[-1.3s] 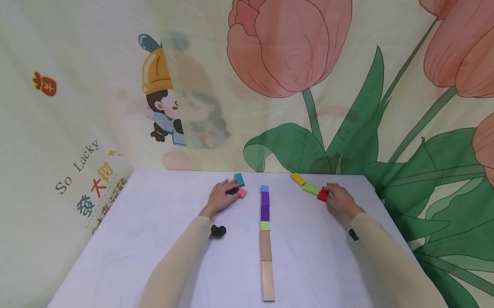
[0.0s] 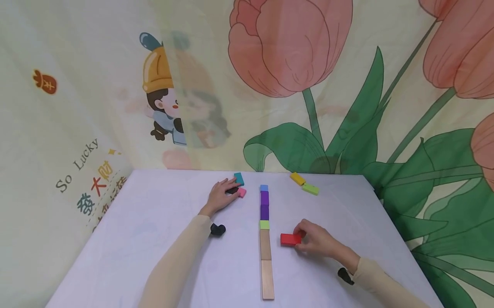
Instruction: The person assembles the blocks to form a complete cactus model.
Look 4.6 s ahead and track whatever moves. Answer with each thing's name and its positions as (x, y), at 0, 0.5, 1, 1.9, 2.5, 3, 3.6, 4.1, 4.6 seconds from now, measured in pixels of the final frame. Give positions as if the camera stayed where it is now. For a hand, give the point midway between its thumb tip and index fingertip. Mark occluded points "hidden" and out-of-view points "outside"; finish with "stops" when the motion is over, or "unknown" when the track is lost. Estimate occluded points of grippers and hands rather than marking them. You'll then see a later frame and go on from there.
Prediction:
red rectangular block: (290, 240) (282, 249) (281, 245) stops
right hand: (295, 242) (286, 251) (284, 249) (284, 225) (267, 193) (265, 193) (288, 183) (312, 188) (308, 193)

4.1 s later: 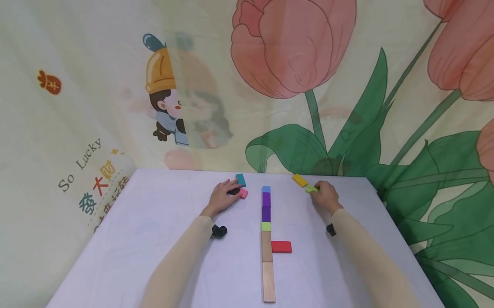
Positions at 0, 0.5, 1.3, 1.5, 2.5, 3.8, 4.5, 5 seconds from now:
lime green rectangular block: (311, 189) (312, 198) (290, 228) (291, 230) stops
right hand: (314, 190) (311, 194) (290, 225) (288, 226) (281, 248) (290, 229) (289, 231) (303, 191)

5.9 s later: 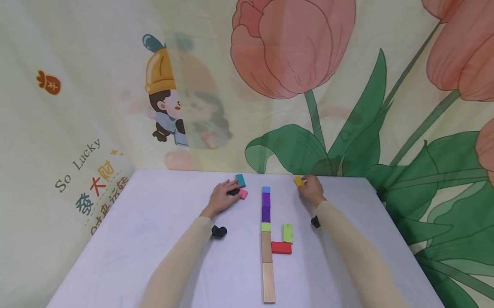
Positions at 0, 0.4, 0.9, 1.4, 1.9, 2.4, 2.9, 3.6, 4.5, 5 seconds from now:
yellow rectangular block: (299, 181) (291, 199) (288, 214) stops
left hand: (240, 191) (240, 191) (240, 191) (240, 191) (240, 190) (240, 190) (240, 190) (240, 191) (230, 192) (229, 201)
right hand: (302, 184) (293, 196) (289, 212) (286, 216) stops

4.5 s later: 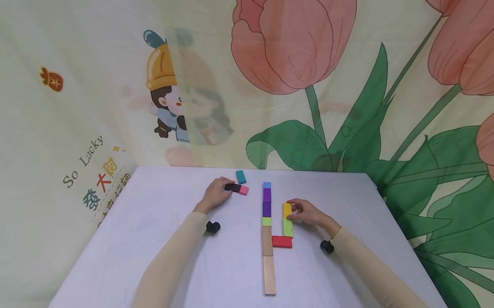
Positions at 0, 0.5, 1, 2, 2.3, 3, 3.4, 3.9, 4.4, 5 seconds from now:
dark brown rectangular block: (232, 187) (232, 195) (247, 217) (252, 223) stops
left hand: (231, 188) (230, 197) (244, 218) (249, 225) (250, 225) (251, 218) (245, 201) (245, 187) (244, 179) (237, 176)

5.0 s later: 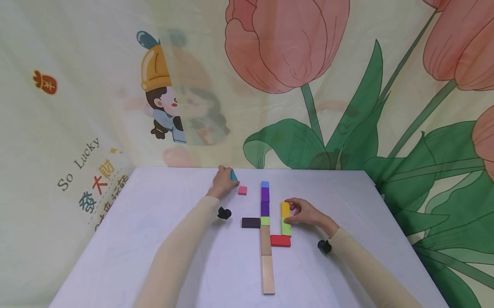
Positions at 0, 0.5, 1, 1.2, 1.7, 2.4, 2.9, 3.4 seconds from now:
teal rectangular block: (233, 176) (233, 181) (239, 204) (241, 204) (241, 206) (242, 209) stops
left hand: (234, 176) (233, 176) (239, 199) (241, 201) (242, 203) (243, 205) (243, 207) (241, 190)

